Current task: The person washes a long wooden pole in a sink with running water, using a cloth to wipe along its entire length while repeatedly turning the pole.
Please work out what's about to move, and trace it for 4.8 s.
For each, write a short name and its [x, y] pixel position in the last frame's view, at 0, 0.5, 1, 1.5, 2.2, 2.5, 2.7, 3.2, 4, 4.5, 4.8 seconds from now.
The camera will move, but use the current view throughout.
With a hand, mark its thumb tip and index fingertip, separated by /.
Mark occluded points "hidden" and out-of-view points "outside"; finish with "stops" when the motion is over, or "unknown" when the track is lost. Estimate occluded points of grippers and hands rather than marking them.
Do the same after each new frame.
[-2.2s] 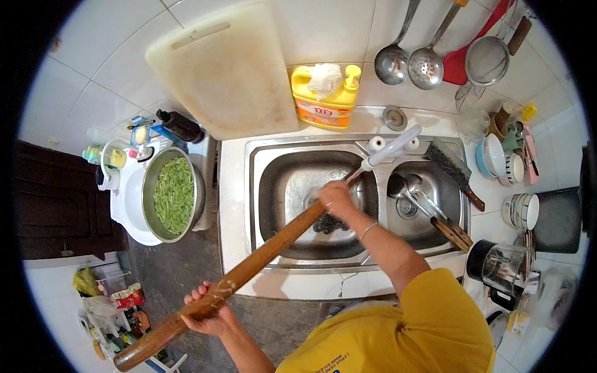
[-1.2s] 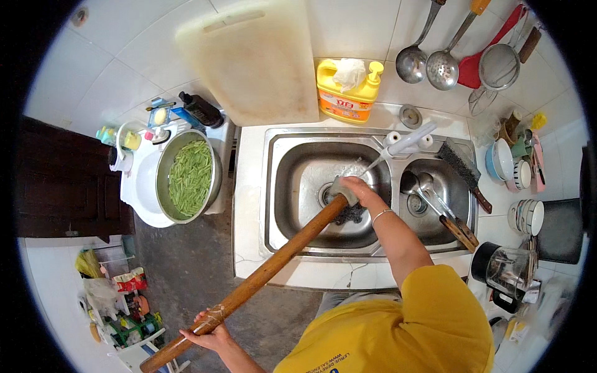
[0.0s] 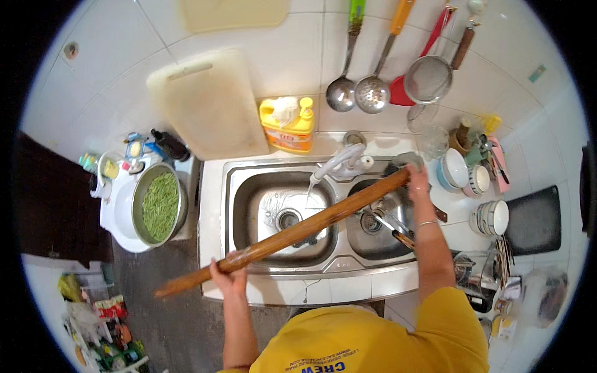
long wooden pole: [298, 231] [329, 222] [321, 228] [314, 225] [314, 222] [314, 212] [317, 213] [320, 212] [324, 220] [331, 235] [339, 220]
small grey cloth: [408, 162] [456, 165] [438, 193] [334, 198] [361, 218] [316, 200] [334, 200] [299, 205] [351, 211] [366, 233] [381, 216]
white faucet spout: [336, 160] [336, 160] [336, 160] [337, 161] [365, 173] stops
left hand: [211, 259]/[227, 254] [256, 231]/[268, 229] [247, 228]/[254, 229] [281, 220]/[292, 221] [318, 214]/[328, 214] [285, 207]/[293, 208] [286, 208]/[292, 209] [289, 212]/[295, 212] [274, 218]/[286, 218] [290, 222]/[299, 223] [311, 215]/[319, 213]
right hand: [406, 165]/[415, 162] [453, 167]/[460, 167] [435, 195]/[440, 191] [345, 192]/[333, 171] [371, 209]/[359, 198] [325, 224]/[320, 203] [342, 217]/[336, 202] [312, 226]/[302, 210] [356, 221]/[351, 203] [369, 244]/[373, 230] [382, 224]/[384, 209]

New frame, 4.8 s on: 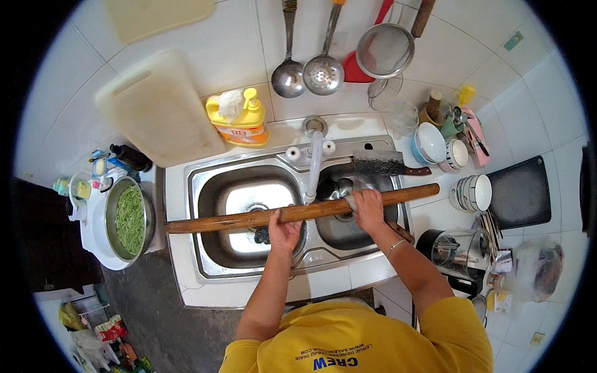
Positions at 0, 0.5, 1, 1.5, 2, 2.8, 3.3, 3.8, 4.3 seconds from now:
long wooden pole: [306, 212] [303, 212] [307, 213] [309, 214] [310, 214] [313, 208] [311, 208] [313, 207] [331, 210]
small grey cloth: [351, 202] [316, 210] [287, 215] [257, 217] [273, 218] [314, 205] [295, 207] [278, 208] [274, 214]
white faucet spout: [315, 163] [315, 163] [315, 163] [315, 163] [302, 160] stops
left hand: [276, 209]/[284, 206] [233, 208]/[242, 209] [233, 214]/[238, 215] [233, 218]/[239, 216] [238, 213]/[243, 212] [240, 207]/[245, 207] [225, 204]/[235, 205] [220, 203]/[233, 203] [221, 209]/[235, 207]
right hand: [353, 211]/[353, 194] [325, 218]/[317, 201] [294, 225]/[292, 207] [270, 230]/[263, 212] [299, 183]/[297, 182] [316, 214]/[309, 199] [310, 217]/[296, 203] [286, 219]/[283, 200] [283, 218]/[283, 217]

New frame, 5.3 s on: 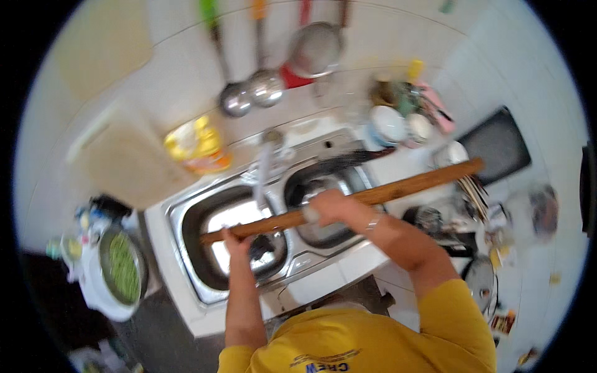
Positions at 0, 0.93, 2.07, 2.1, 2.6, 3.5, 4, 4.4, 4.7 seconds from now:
long wooden pole: [336, 206] [357, 200] [388, 184] [388, 182] [410, 184] [360, 201] [375, 189] [351, 185] [362, 180]
small grey cloth: [311, 214] [333, 209] [404, 179] [405, 177] [403, 191] [325, 211] [347, 204] [322, 197] [309, 197]
left hand: [220, 225]/[233, 224] [224, 232]/[230, 231] [263, 208]/[269, 215] [262, 207]/[268, 213] [263, 205]/[269, 207] [260, 213]/[285, 205] [265, 216]/[291, 204] [312, 186]/[323, 187] [302, 180]/[303, 186]
right hand: [322, 224]/[319, 214] [349, 219]/[340, 200] [415, 187]/[406, 169] [416, 185]/[407, 168] [420, 194]/[407, 178] [341, 213]/[332, 203] [406, 196]/[396, 166] [382, 184]/[380, 175] [382, 178]/[380, 176]

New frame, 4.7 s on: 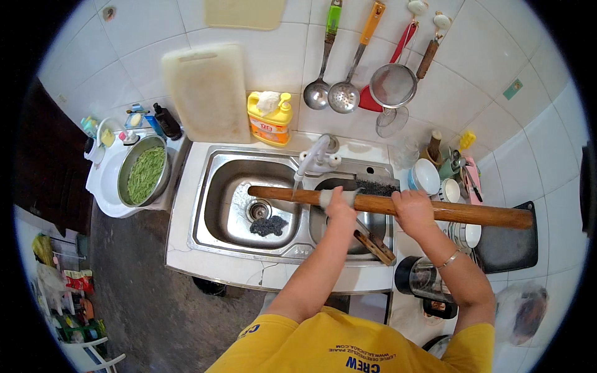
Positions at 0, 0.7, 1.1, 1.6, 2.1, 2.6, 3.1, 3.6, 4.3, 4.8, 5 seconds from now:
long wooden pole: [384, 205] [378, 212] [393, 216] [396, 217] [385, 215] [393, 225] [391, 226] [379, 220] [386, 221] [362, 219] [365, 223]
small grey cloth: [336, 198] [308, 198] [258, 192] [247, 183] [302, 195] [255, 188] [255, 201] [286, 195] [252, 187] [319, 206] [266, 193]
left hand: [336, 184]/[333, 192] [313, 187]/[306, 196] [250, 178]/[253, 179] [240, 172]/[244, 172] [305, 185]/[304, 188] [249, 178]/[247, 179] [253, 185]/[261, 185] [291, 185]/[291, 190] [248, 175]/[253, 177] [319, 195]/[312, 200] [276, 185]/[269, 193]
right hand: [402, 208]/[400, 204] [408, 226]/[411, 212] [446, 235]/[451, 218] [434, 236]/[438, 222] [404, 220]/[406, 213] [435, 243]/[441, 223] [446, 245]/[451, 230] [404, 236]/[409, 224] [423, 246]/[429, 227] [370, 231]/[373, 216] [400, 244]/[403, 228]

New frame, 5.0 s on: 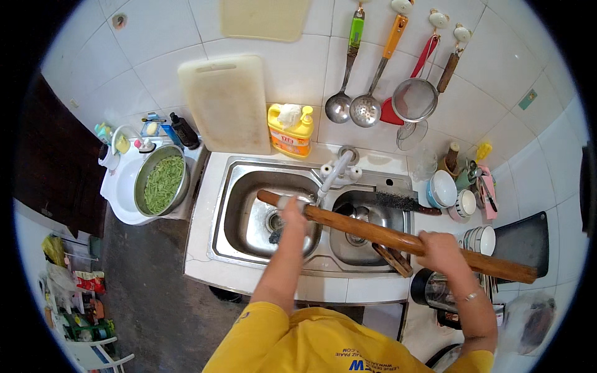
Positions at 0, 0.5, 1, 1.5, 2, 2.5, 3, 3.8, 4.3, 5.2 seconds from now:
long wooden pole: [387, 237] [406, 244] [414, 240] [402, 239] [401, 232] [377, 222] [388, 233] [407, 250] [406, 243] [397, 233]
small grey cloth: [290, 203] [295, 201] [286, 202] [285, 201] [337, 217] [338, 214] [326, 212] [289, 202] [270, 203] [303, 196]
left hand: [300, 196]/[293, 203] [290, 187]/[288, 188] [300, 194]/[302, 196] [298, 195]/[282, 207] [346, 207]/[344, 210] [325, 206]/[342, 205] [341, 205]/[337, 209] [292, 198]/[295, 203] [268, 200]/[274, 200] [303, 195]/[309, 194]
right hand: [421, 258]/[425, 243] [460, 274]/[464, 258] [453, 262]/[456, 242] [441, 260]/[443, 239] [412, 239]/[411, 227] [403, 243]/[408, 227] [413, 248]/[414, 234] [483, 280]/[489, 259] [469, 269]/[473, 248] [444, 264]/[449, 246]

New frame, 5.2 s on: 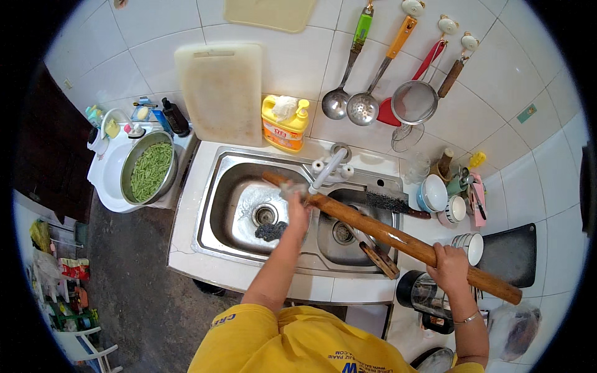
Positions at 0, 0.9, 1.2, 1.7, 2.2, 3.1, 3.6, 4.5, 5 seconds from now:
long wooden pole: [387, 235] [384, 237] [381, 238] [369, 237] [377, 237] [401, 239] [396, 247] [377, 260] [375, 243]
small grey cloth: [293, 191] [277, 224] [292, 212] [293, 201] [268, 196] [266, 208] [263, 208] [285, 214] [313, 216]
left hand: [293, 191]/[299, 189] [269, 217]/[269, 217] [278, 207]/[292, 203] [299, 195]/[303, 197] [284, 189]/[285, 194] [260, 197]/[268, 203] [259, 211]/[267, 207] [284, 203]/[280, 212] [300, 199]/[306, 201]
right hand: [432, 270]/[439, 252] [429, 268]/[436, 250] [426, 266]/[432, 249] [415, 270]/[421, 253] [431, 271]/[436, 249] [464, 276]/[471, 257] [452, 282]/[460, 263] [411, 282]/[418, 272] [406, 270]/[414, 257]

